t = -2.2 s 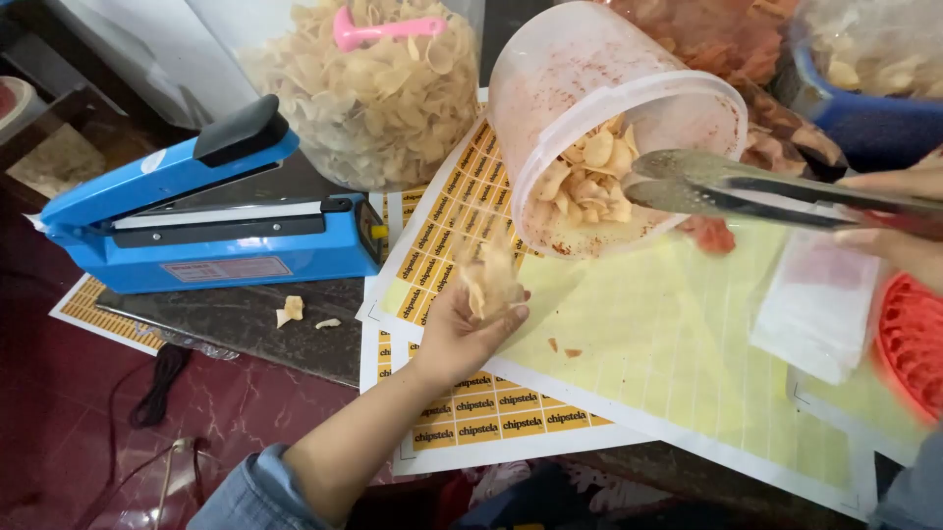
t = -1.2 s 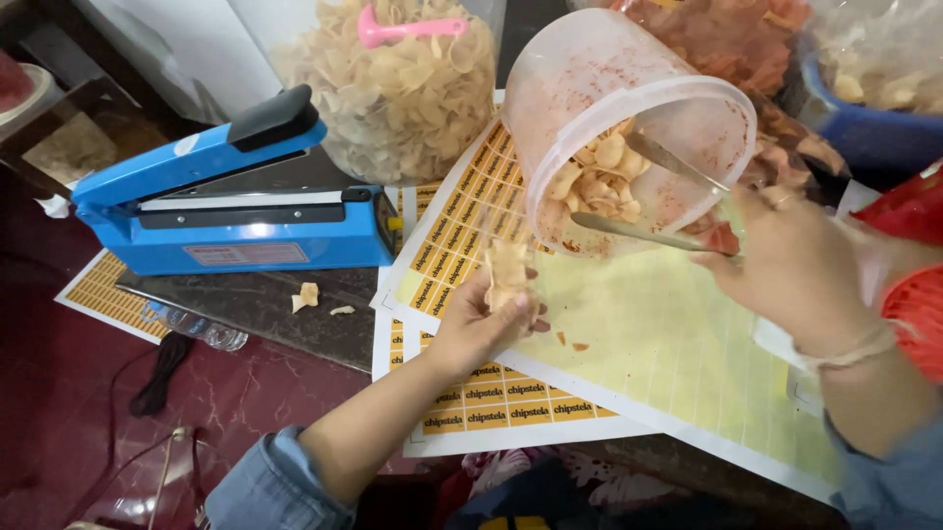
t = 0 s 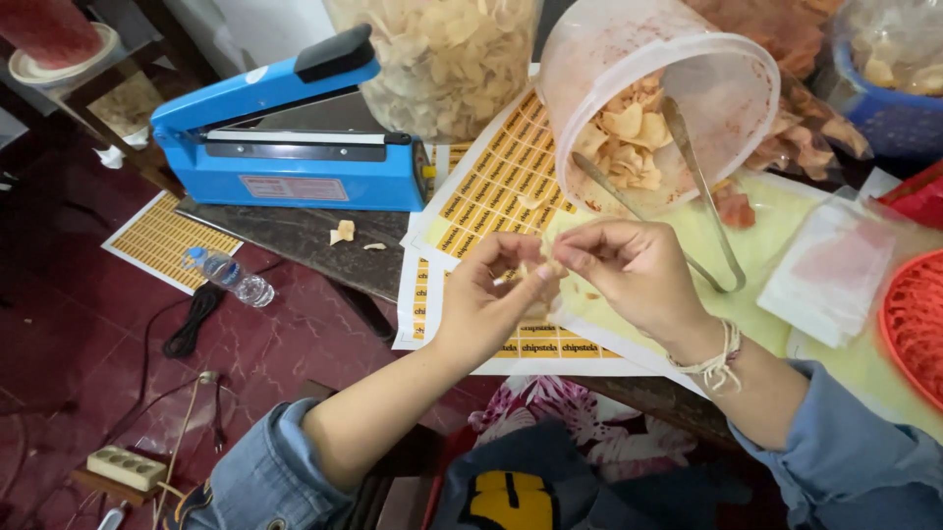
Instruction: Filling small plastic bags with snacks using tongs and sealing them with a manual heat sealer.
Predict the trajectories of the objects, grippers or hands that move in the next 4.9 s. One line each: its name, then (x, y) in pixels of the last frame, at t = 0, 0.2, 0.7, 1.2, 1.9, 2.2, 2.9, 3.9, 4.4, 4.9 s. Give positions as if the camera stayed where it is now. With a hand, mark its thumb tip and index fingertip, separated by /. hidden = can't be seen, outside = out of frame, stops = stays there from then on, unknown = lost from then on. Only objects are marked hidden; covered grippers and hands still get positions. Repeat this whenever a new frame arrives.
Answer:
small clear bag filled with chips: (541, 269) (518, 268) (412, 269) (358, 217) (321, 186) stops
left hand: (549, 269)/(542, 251) (526, 249)/(526, 251) (383, 199)/(392, 205) (352, 191)/(352, 199) (320, 155)/(310, 172) (315, 149)/(292, 174) (318, 152)/(294, 174) (313, 147)/(287, 171) (315, 153)/(296, 175) (311, 148)/(295, 172)
right hand: (557, 250)/(557, 244) (536, 244)/(539, 247) (432, 201)/(432, 206) (367, 157)/(390, 154) (326, 93)/(349, 92) (278, 41)/(299, 14) (324, 86)/(336, 78) (335, 111)/(336, 90) stops

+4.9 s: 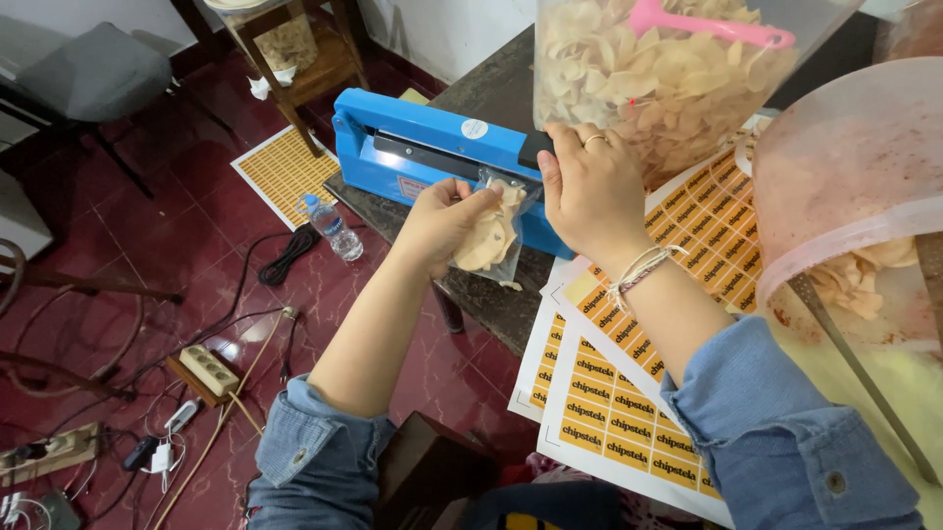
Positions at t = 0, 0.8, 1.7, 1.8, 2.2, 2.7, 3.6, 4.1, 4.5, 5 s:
small clear bag filled with chips: (492, 225) (493, 226) (501, 224) (501, 226) (501, 226) (506, 227) (708, 403) outside outside outside
left hand: (499, 185)/(471, 203) (501, 191)/(472, 204) (502, 193)/(468, 208) (503, 193)/(470, 209) (506, 193)/(473, 210) (511, 194)/(478, 205) (713, 397)/(698, 350) outside/(921, 488) outside outside
right hand: (540, 154)/(545, 128) (539, 154)/(547, 127) (559, 68)/(560, 43) (642, 57)/(613, 47) (559, 153)/(561, 155) (557, 134)/(563, 141) (711, 466)/(722, 398) outside outside outside

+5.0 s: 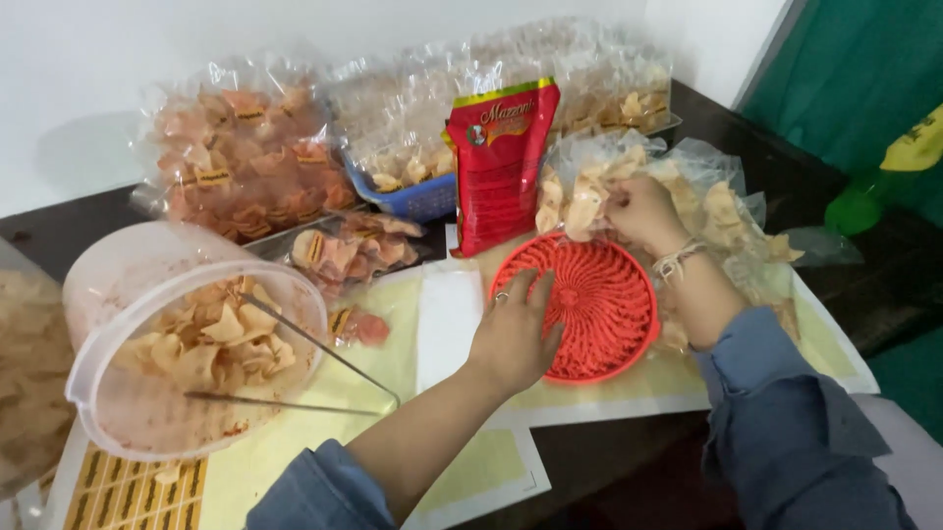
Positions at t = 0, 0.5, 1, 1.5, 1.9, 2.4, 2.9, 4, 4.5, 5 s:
small clear bag filled with chips: (586, 202) (575, 194) (555, 203) (555, 203) (555, 203) (555, 203) (555, 203) hidden hidden hidden
small clear plastic bag: hidden hidden hidden hidden (446, 347) (447, 357) (418, 395) outside outside outside
left hand: (560, 327)/(550, 276) (555, 306)/(539, 259) (504, 316)/(485, 271) (437, 412)/(438, 405) (433, 407)/(438, 402) (438, 403)/(432, 402) (425, 435)/(397, 393) outside outside outside
right hand: (602, 208)/(601, 197) (582, 180)/(584, 170) (552, 227)/(555, 171) (466, 416)/(460, 397) (468, 401)/(460, 392) (471, 407)/(475, 402) (444, 426)/(454, 425) outside outside outside

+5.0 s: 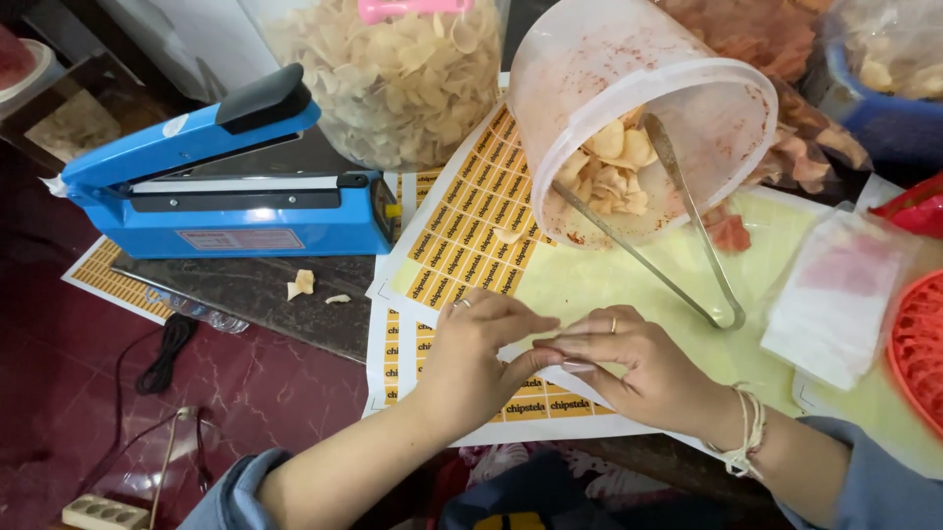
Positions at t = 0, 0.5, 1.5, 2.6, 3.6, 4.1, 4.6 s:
metal tongs: (666, 236) (666, 236) (644, 218) (696, 219) (778, 307) (756, 320) (758, 318)
small clear plastic bag: (548, 353) (554, 333) (523, 299) (518, 280) (514, 280) (515, 291) (519, 292)
left hand: (562, 358)/(557, 326) (550, 337)/(545, 325) (534, 318)/(539, 309) (532, 312)/(534, 299) (518, 299)/(517, 282) (518, 303)/(517, 288) (520, 308)/(522, 296)
right hand: (563, 366)/(540, 351) (564, 357)/(541, 340) (640, 280)/(701, 211) (745, 252)/(744, 213) (852, 337)/(840, 296) (814, 341)/(804, 300) (826, 339)/(807, 302)

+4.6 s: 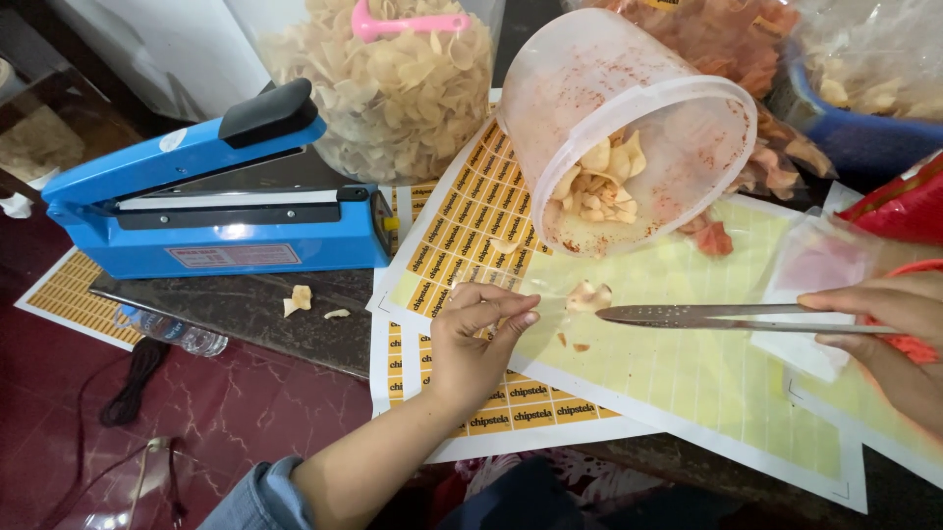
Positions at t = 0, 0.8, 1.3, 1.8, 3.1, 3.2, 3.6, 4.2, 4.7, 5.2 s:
metal tongs: (751, 317) (728, 311) (735, 302) (751, 228) (679, 221) (683, 221) (692, 227) (721, 286) (698, 296) (706, 288)
left hand: (534, 314)/(537, 301) (545, 325)/(546, 311) (547, 326)/(547, 309) (535, 314)/(535, 299) (532, 314)/(532, 302) (532, 313)/(532, 303) (530, 310)/(529, 299) (518, 301)/(514, 283) (522, 307)/(519, 290) (522, 307)/(518, 291)
right hand: (820, 333)/(799, 298) (806, 316)/(778, 281) (812, 281)/(790, 273) (808, 262)/(806, 211) (727, 262)/(718, 232) (738, 265)/(723, 230) (730, 260)/(733, 224) (768, 316)/(761, 273) (747, 329)/(733, 290) (754, 328)/(740, 279)

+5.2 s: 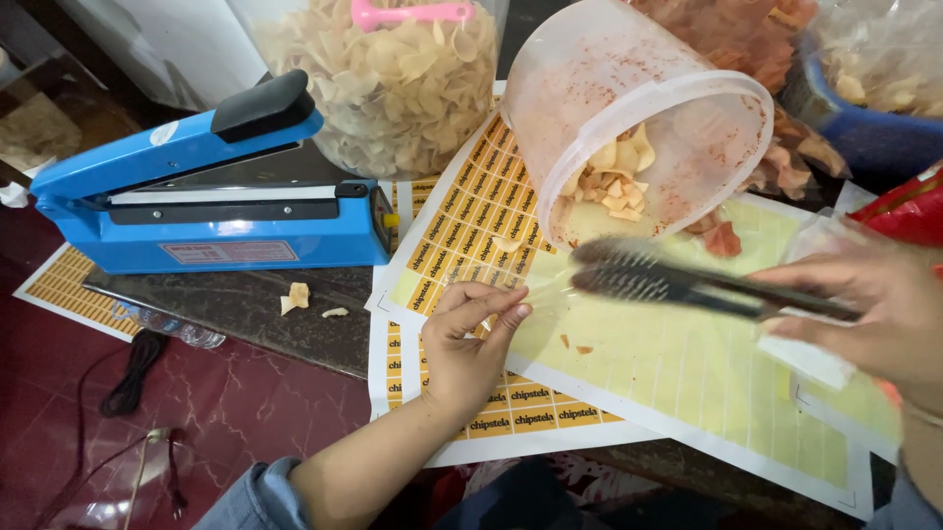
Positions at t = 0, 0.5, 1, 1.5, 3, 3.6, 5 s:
metal tongs: (715, 289) (742, 236) (707, 219) (678, 205) (711, 209) (727, 191) (717, 204)
right hand: (764, 331)/(750, 280) (794, 278)/(793, 223) (772, 239)/(742, 215) (731, 222)/(710, 204) (764, 238)/(751, 190) (815, 219)/(780, 175) (753, 239)/(759, 206)

